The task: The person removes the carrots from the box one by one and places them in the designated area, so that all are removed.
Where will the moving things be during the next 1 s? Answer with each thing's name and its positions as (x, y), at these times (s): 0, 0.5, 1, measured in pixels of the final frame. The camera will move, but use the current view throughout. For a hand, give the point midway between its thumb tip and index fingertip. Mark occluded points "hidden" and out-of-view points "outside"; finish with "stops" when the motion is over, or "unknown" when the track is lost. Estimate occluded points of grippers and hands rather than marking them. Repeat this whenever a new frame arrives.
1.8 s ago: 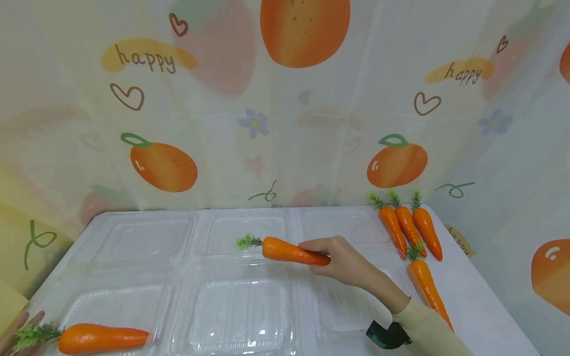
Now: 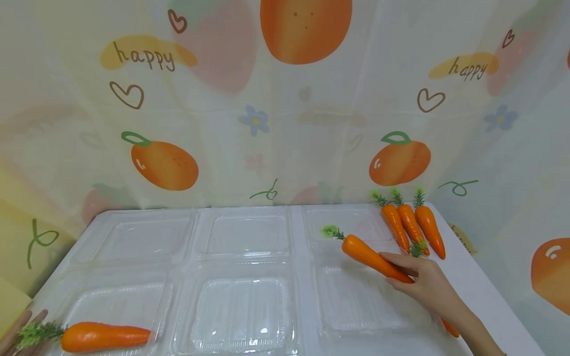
orange toy carrot: (372, 259) (402, 254) (434, 261)
right hand: (376, 267) (406, 268) (437, 275)

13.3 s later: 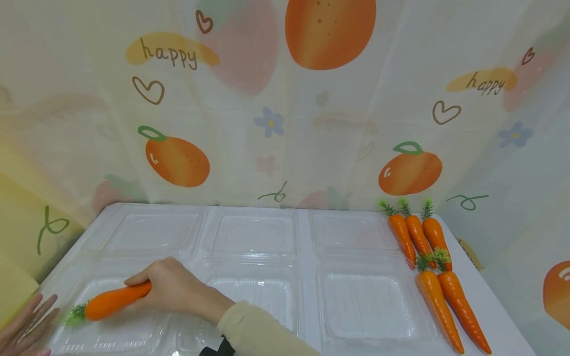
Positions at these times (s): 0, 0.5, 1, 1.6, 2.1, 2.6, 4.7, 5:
orange toy carrot: (117, 300) (128, 285) (144, 278) (157, 270) (180, 259) (207, 254) (326, 244) (333, 243)
left hand: (36, 312) (33, 305) (33, 305) (24, 301) unknown
right hand: (125, 295) (140, 281) (156, 272) (172, 265) (194, 254) (219, 251) (332, 243) (339, 243)

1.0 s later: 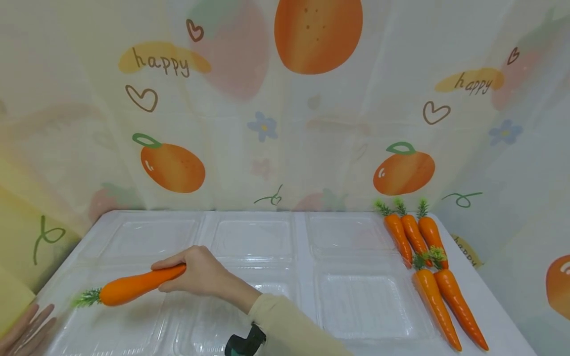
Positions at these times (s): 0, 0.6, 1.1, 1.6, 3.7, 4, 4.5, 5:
orange toy carrot: (140, 284) (153, 276) (176, 264) (203, 258) (322, 245) (329, 244) (347, 244) (379, 246)
right hand: (152, 278) (167, 270) (189, 259) (214, 255) (327, 244) (334, 244) (353, 244) (385, 246)

